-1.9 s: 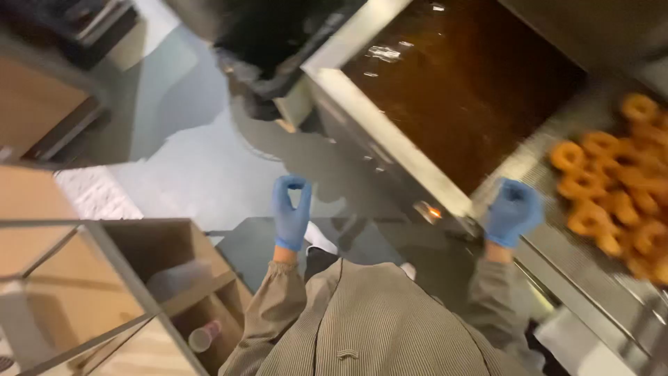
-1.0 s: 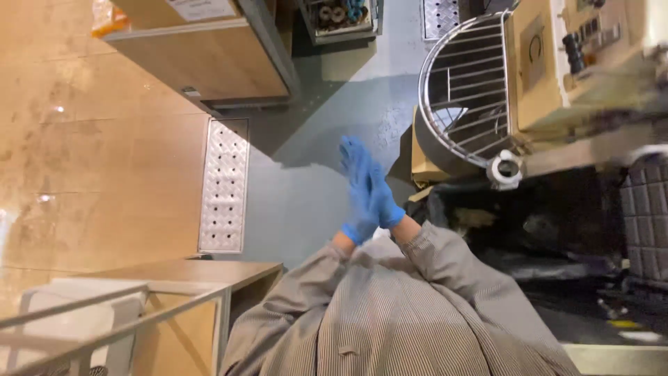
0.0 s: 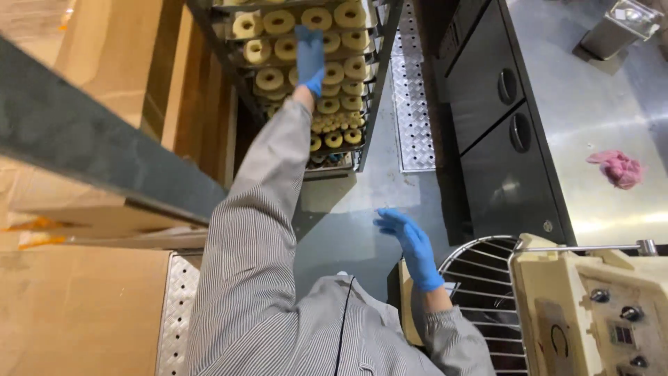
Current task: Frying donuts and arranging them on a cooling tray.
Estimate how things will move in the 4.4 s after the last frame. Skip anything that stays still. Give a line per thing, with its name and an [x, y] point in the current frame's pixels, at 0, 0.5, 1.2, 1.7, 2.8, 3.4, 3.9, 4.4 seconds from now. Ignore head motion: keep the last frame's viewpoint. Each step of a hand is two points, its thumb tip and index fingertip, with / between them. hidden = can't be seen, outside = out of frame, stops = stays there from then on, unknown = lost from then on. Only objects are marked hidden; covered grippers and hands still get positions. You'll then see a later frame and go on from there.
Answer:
metal baking tray: [297, 13] [226, 85] [401, 205] [421, 291] outside outside outside outside
left hand: [318, 36]/[311, 33] [231, 103]/[236, 100] [354, 326]/[336, 335] outside/[336, 364] outside outside outside outside
right hand: [405, 229]/[386, 214] [438, 302]/[419, 289] [535, 236]/[508, 213] [515, 315]/[501, 294] outside outside outside outside

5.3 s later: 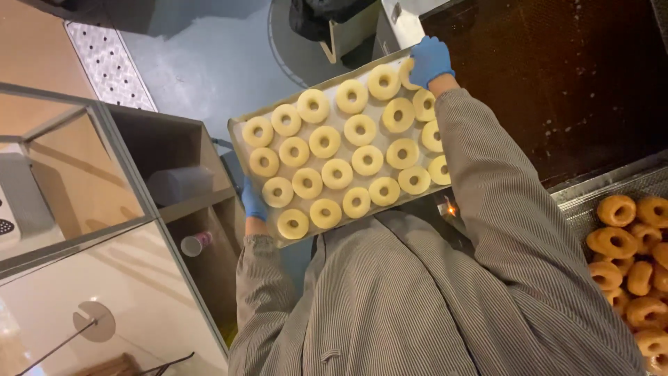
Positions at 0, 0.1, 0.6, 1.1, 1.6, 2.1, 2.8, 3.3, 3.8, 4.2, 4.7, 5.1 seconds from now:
raw donut: [410, 73] [414, 73] [401, 79] [479, 61] [516, 2] [516, 2] [516, 2] [516, 2] hidden hidden hidden hidden
raw donut: [384, 82] [384, 82] [384, 86] [463, 72] [460, 73] [453, 75] stops
raw donut: [425, 104] [425, 104] [425, 104] [425, 104] [425, 104] [427, 103] [418, 105] [451, 80] [492, 49] [492, 49] hidden hidden
raw donut: [398, 115] [398, 115] [398, 115] [398, 115] [398, 115] [398, 115] [407, 115] [414, 87] [433, 4] stops
raw donut: [432, 136] [432, 136] [432, 136] [432, 136] [432, 136] [432, 136] [432, 136] [432, 136] [426, 134] [413, 133] [473, 67] [482, 48]
raw donut: [402, 154] [402, 154] [402, 154] [402, 154] [402, 154] [402, 154] [402, 154] [402, 154] [402, 154] [407, 146] [465, 85] [457, 79]
left hand: [248, 178]/[256, 174] [247, 176]/[257, 173] [251, 165]/[264, 178] [245, 181]/[254, 177] [248, 178]/[257, 175] [247, 181]/[257, 177] [246, 169]/[259, 182] [245, 180]/[255, 179] [244, 167]/[258, 177] [240, 174]/[255, 178] [246, 183]/[257, 181] [246, 175]/[260, 182]
right hand: [419, 67]/[419, 60] [421, 66]/[417, 55] [383, 90]/[390, 77] [464, 76]/[468, 68] [451, 78]/[443, 61] [430, 97]/[431, 98] [421, 122]/[422, 113] [466, 87]/[457, 70] [426, 140]/[417, 136] [420, 148]/[419, 142] [467, 91]/[468, 77] [443, 166]/[436, 154]

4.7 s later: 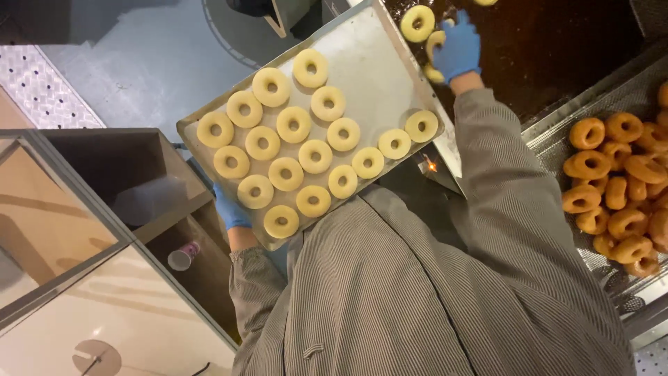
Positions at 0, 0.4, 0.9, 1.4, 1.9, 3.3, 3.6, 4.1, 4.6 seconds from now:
raw donut: [447, 31] [458, 18] [458, 18] hidden hidden hidden hidden hidden hidden
raw donut: [422, 125] [415, 131] [405, 143] [467, 55] [479, 40] hidden hidden hidden hidden
raw donut: [394, 143] [394, 143] [391, 147] [456, 65] [452, 66] hidden hidden hidden hidden
raw donut: [310, 68] [310, 68] [310, 68] [310, 68] [316, 73] [416, 69] stops
raw donut: [328, 103] [328, 103] [328, 103] [328, 103] [328, 103] [331, 108] [321, 119] [334, 93] [410, 37]
raw donut: [293, 124] [293, 124] [293, 124] [293, 124] [293, 124] [293, 124] [293, 124] [345, 98] [377, 85]
left hand: [215, 182]/[227, 176] [213, 175]/[230, 177] [212, 174]/[227, 174] [217, 184]/[228, 177] [222, 174]/[237, 172] [222, 171]/[238, 178] [223, 172]/[241, 178] [224, 173]/[243, 183] [226, 178]/[241, 177]
right hand: [438, 49]/[439, 34] [419, 133]/[411, 121] [400, 152]/[395, 145] [461, 70]/[465, 55] [327, 66]/[335, 52] [343, 96]/[353, 86] [337, 116]/[339, 101] [352, 103]/[366, 73] [415, 69]/[414, 58]

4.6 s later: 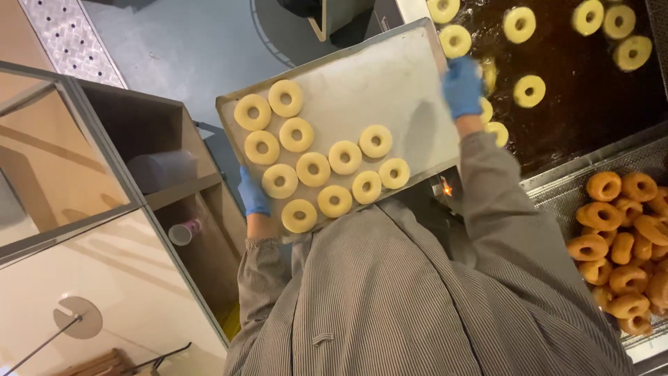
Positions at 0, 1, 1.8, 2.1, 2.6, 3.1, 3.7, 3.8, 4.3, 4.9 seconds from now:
metal baking tray: [339, 127] [336, 128] [341, 126] [342, 127] [338, 130] [351, 128] [352, 139] [355, 140] [345, 130] [345, 128]
raw donut: [412, 94] [464, 80] hidden hidden hidden hidden hidden hidden hidden hidden
raw donut: [376, 141] [439, 111] [531, 72] hidden hidden hidden hidden hidden hidden hidden
raw donut: [344, 157] [428, 115] [493, 62] hidden hidden hidden hidden hidden hidden hidden
raw donut: [394, 173] [394, 173] [394, 175] [394, 187] [473, 122] [513, 81] hidden hidden hidden hidden
raw donut: [366, 187] [366, 187] [366, 187] [366, 187] [461, 128] [489, 81] [489, 81] [489, 81] hidden hidden
raw donut: [285, 98] [285, 98] [285, 98] [285, 98] [285, 98] [285, 98] [261, 114] [254, 120] [297, 98] [494, 99]
raw donut: [253, 112] [253, 112] [253, 112] [253, 112] [253, 112] [253, 112] [253, 112] [253, 112] [292, 103] [479, 102]
left hand: [243, 165]/[256, 166] [245, 161]/[252, 162] [245, 156]/[256, 157] [247, 150]/[257, 153] [241, 163]/[256, 166] [250, 170]/[263, 166] [252, 169]/[269, 169] [253, 169]/[268, 168] [262, 183]/[260, 173] [248, 171]/[264, 169]
right hand: [446, 81]/[447, 70] [422, 118]/[446, 94] [397, 177]/[405, 167] [399, 191]/[399, 158] [453, 133]/[483, 106] [371, 81]/[370, 70] [295, 106]/[294, 85] [283, 111]/[280, 88] [307, 102]/[316, 83] [438, 71]/[440, 72]

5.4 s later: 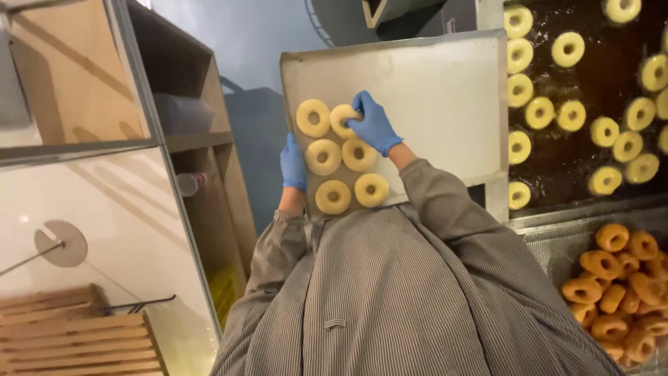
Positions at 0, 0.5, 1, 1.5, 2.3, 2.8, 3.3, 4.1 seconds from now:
raw donut: [345, 120] [337, 122] [538, 112] [581, 122] stops
raw donut: [313, 117] [329, 127] [528, 116] [569, 129] stops
raw donut: [359, 154] [359, 154] [359, 154] [361, 159] [481, 122] [574, 94] stops
raw donut: [323, 157] [323, 157] [323, 157] [323, 157] [469, 126] [535, 107] stops
raw donut: [371, 189] [371, 189] [371, 189] [371, 189] [371, 189] [371, 189] [367, 196] [537, 142]
raw donut: [333, 196] [333, 196] [333, 196] [333, 196] [333, 196] [333, 196] [333, 196] [527, 143]
left hand: [292, 136]/[305, 141] [299, 153]/[296, 141] [285, 142]/[299, 146] [294, 133]/[306, 140] [296, 141]/[304, 143] [296, 131]/[308, 136] [295, 124]/[310, 134] [297, 137]/[298, 136]
right hand: [348, 122]/[354, 109] [335, 123]/[347, 108] [536, 109]/[546, 95] [359, 163]/[368, 148] [456, 128]/[489, 111] [452, 130]/[455, 118] [371, 198]/[374, 181] [518, 147]/[545, 132]

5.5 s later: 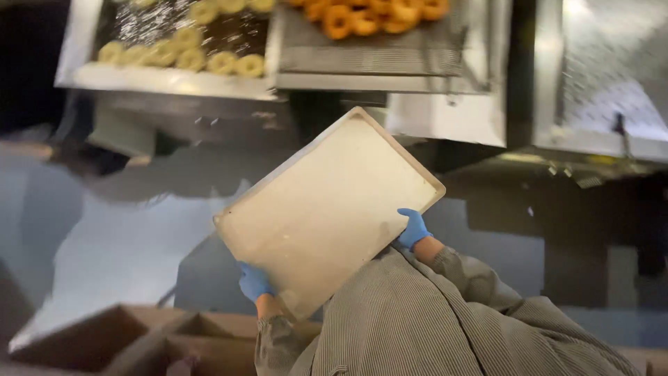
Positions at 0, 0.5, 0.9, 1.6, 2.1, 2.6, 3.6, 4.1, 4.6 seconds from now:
metal baking tray: [329, 211] [376, 210] [389, 188] [383, 197] [353, 199] [342, 204] [403, 153] [461, 89] hidden
paper-lined tray: [447, 115] [447, 115] [447, 115] [447, 115] [447, 115] [454, 85] [464, 82] [467, 84] [481, 78]
left hand: [241, 258]/[258, 272] [301, 241]/[307, 254] [296, 202]/[297, 219] [297, 214]/[297, 218] [293, 255]/[296, 260] [297, 271]/[307, 278] [384, 172]/[389, 181] [410, 131]/[430, 134] [365, 171]/[370, 176]
right hand: [394, 228]/[398, 210] [452, 211]/[448, 212] [471, 215]/[454, 210] [462, 223]/[457, 219] [463, 182]/[462, 181] [430, 128]/[435, 129] [426, 136]/[431, 140] [430, 156]/[431, 159] [441, 147]/[434, 157]

